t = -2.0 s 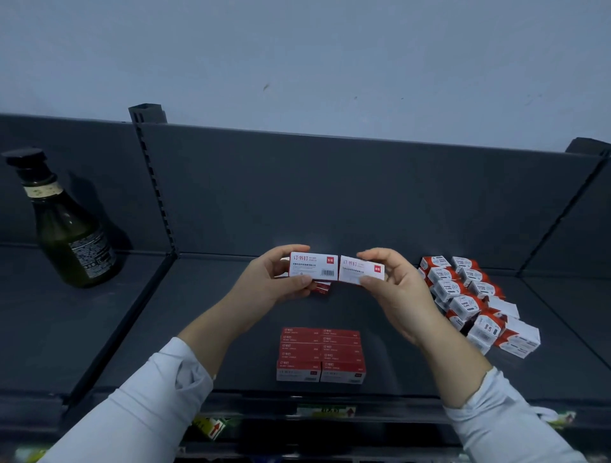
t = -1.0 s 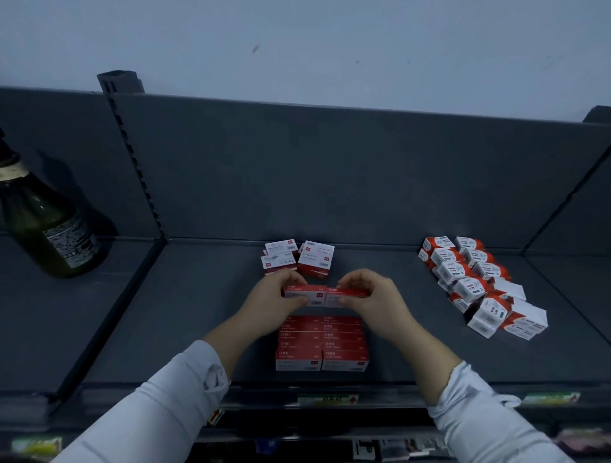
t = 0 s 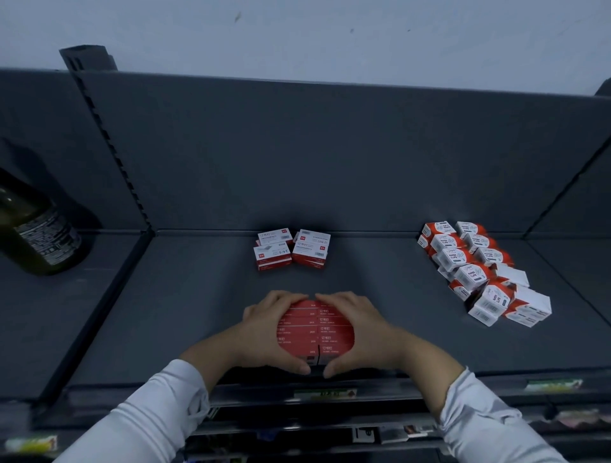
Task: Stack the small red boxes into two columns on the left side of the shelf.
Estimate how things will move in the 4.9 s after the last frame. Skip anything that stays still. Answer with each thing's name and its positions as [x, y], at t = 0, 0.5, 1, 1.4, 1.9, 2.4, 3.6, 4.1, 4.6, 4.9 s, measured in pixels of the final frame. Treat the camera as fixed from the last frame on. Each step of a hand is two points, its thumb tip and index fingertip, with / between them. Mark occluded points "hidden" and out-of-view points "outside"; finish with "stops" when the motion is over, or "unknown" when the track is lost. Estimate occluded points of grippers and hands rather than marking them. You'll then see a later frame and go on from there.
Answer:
small red and white staple box: [272, 252] [272, 252] [272, 252] [271, 251] [274, 254] [282, 239] [303, 244] [302, 244] [299, 247] [299, 252]
small red and white staple box: [310, 250] [310, 250] [310, 250] [309, 249] [311, 256] [332, 244] [357, 251] [359, 250] [356, 251] [350, 248]
left hand: [310, 372]/[308, 296] [313, 366]/[308, 296] [293, 297]/[286, 270] [269, 264]/[259, 242] [267, 265]/[265, 245] [276, 258]/[274, 237] [304, 248]/[297, 231] [304, 248]/[295, 232] [300, 250]/[299, 240] [297, 244]/[298, 244]
right hand: [322, 373]/[315, 293] [320, 363]/[317, 293] [327, 299]/[328, 270] [319, 261]/[321, 237] [318, 268]/[321, 246] [338, 266]/[339, 242] [361, 270]/[362, 245] [371, 261]/[365, 241] [368, 260]/[361, 241] [362, 258]/[357, 239]

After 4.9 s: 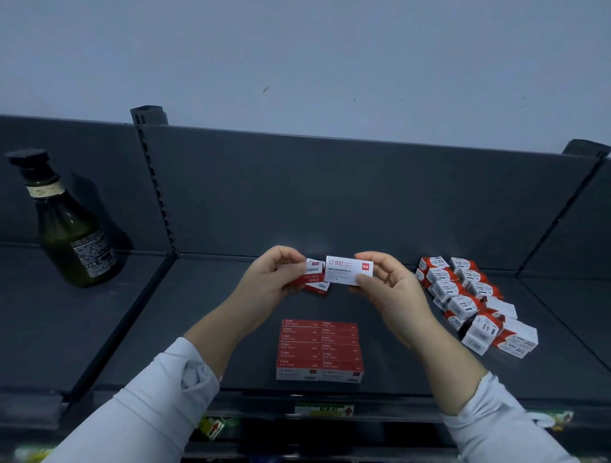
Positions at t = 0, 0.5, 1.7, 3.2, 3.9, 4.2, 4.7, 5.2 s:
small red and white staple box: [305, 271] [300, 262] [306, 306] [304, 317] stops
small red and white staple box: [348, 271] [348, 267] [340, 309] [339, 318] stops
small red and white staple box: hidden hidden [283, 277] [283, 277] [280, 280] [286, 281] [301, 255] [311, 266]
small red and white staple box: hidden hidden [314, 280] [314, 280] [321, 290] [324, 286] [340, 257] [355, 266]
left hand: [304, 265]/[305, 265] [306, 268]/[299, 243] [313, 305]/[315, 295] [285, 289]/[286, 285] [275, 292]/[270, 272] [280, 292]/[277, 277] [299, 265]/[293, 250] [303, 279]/[305, 243]
right hand: [359, 280]/[355, 263] [357, 275]/[352, 259] [334, 309]/[330, 298] [342, 299]/[332, 290] [324, 296]/[326, 283] [331, 297]/[328, 279] [346, 277]/[343, 252] [362, 285]/[358, 257]

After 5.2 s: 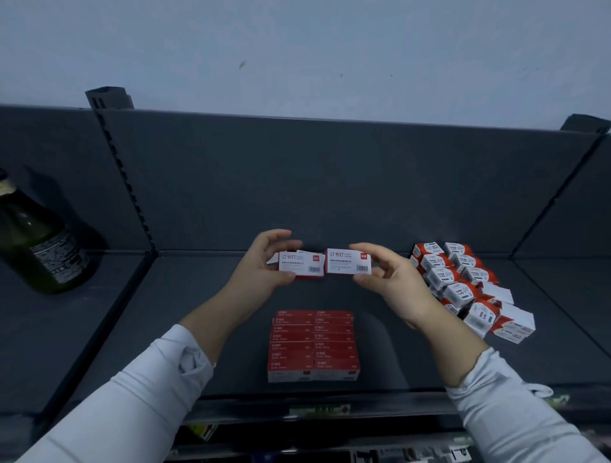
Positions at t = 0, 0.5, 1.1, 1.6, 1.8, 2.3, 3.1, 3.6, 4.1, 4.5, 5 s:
small red and white staple box: [301, 263] [299, 270] [288, 276] [284, 269] [287, 268] [290, 276] [296, 305] [301, 307] [299, 307] [300, 308] [294, 306]
small red and white staple box: [348, 262] [349, 274] [341, 273] [333, 269] [333, 268] [331, 276] [330, 305] stops
left hand: [292, 276]/[293, 238] [289, 286]/[290, 252] [278, 283]/[289, 259] [282, 275]/[289, 256] [285, 275]/[292, 256] [293, 280]/[297, 262] [293, 303]/[302, 301] [297, 306]/[301, 304] [303, 307]/[300, 302] [301, 305]/[300, 301] [268, 268]/[270, 259]
right hand: [356, 280]/[351, 250] [357, 293]/[350, 261] [349, 292]/[344, 261] [338, 275]/[333, 255] [337, 272]/[333, 258] [335, 279]/[329, 262] [337, 305]/[329, 302] [332, 310]/[327, 303] [333, 310]/[328, 303] [333, 311]/[329, 302] [339, 283]/[334, 274]

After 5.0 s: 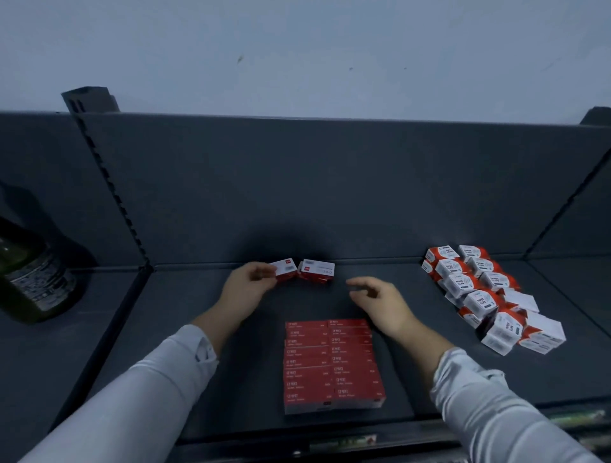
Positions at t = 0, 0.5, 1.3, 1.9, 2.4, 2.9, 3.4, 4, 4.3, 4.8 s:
small red and white staple box: [283, 267] [279, 268] [301, 259] [307, 252] [306, 254] [314, 255] [312, 257] [306, 253] [307, 251] [306, 283]
small red and white staple box: [318, 268] [317, 268] [341, 259] [355, 251] [358, 255] [364, 262] [362, 261] [355, 257] [355, 255] [349, 283]
left hand: [275, 281]/[277, 271] [280, 278]/[269, 260] [294, 275]/[294, 252] [305, 265]/[301, 241] [303, 267]/[298, 241] [308, 268]/[306, 240] [310, 268]/[307, 241] [303, 263]/[303, 241] [305, 261]/[304, 239] [305, 292]/[301, 275]
right hand: [352, 294]/[346, 285] [326, 279]/[328, 258] [351, 274]/[348, 251] [366, 268]/[363, 242] [368, 264]/[362, 234] [360, 256]/[355, 242] [358, 254]/[352, 245] [350, 250]/[344, 243] [351, 247]/[346, 240] [343, 275]/[340, 272]

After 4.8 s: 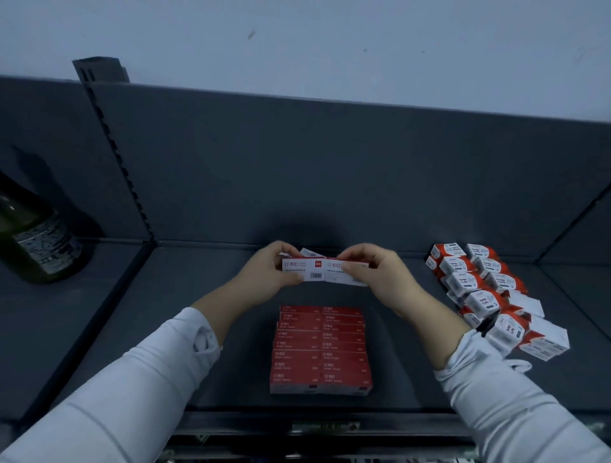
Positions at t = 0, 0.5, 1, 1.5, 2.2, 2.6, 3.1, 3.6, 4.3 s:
small red and white staple box: [304, 269] [302, 295] [304, 303] stops
small red and white staple box: [347, 272] [340, 298] stops
small red and white staple box: [278, 260] [278, 260] [278, 260] [278, 260] [278, 259] [282, 252] [310, 236] [307, 231] [306, 230]
small red and white staple box: [312, 254] [312, 254] [312, 254] [312, 254] [311, 257] [327, 252] [355, 235] [357, 229] [359, 228]
left hand: [301, 278]/[299, 261] [298, 286]/[302, 287] [294, 297]/[303, 301] [294, 295]/[303, 303] [278, 271]/[267, 248] [279, 265]/[277, 252] [303, 254]/[307, 230] [301, 249]/[304, 221] [301, 248]/[304, 220]
right hand: [342, 264]/[339, 260] [340, 297]/[335, 292] [346, 304]/[337, 296] [346, 301]/[338, 293] [319, 269]/[324, 264] [339, 265]/[340, 254] [368, 248]/[365, 226] [369, 240]/[366, 218] [372, 237]/[364, 221]

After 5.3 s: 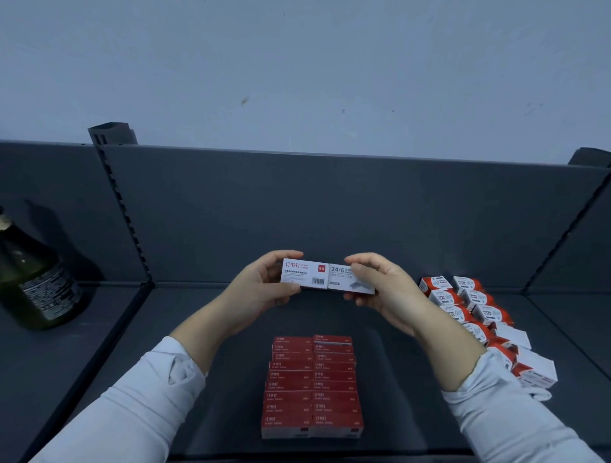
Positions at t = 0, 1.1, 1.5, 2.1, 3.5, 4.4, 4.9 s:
small red and white staple box: [305, 274] [303, 272] [301, 296] [294, 330] stops
small red and white staple box: [351, 279] [348, 276] [342, 298] [330, 330] stops
left hand: [299, 287]/[304, 257] [296, 288]/[298, 263] [301, 298]/[302, 282] [295, 327]/[297, 323] [301, 335]/[289, 314] [301, 431]/[304, 340] [283, 337]/[285, 324]
right hand: [352, 266]/[342, 263] [351, 277]/[350, 257] [342, 298]/[341, 279] [331, 331]/[327, 322] [322, 350]/[342, 318] [321, 430]/[319, 343] [345, 338]/[358, 315]

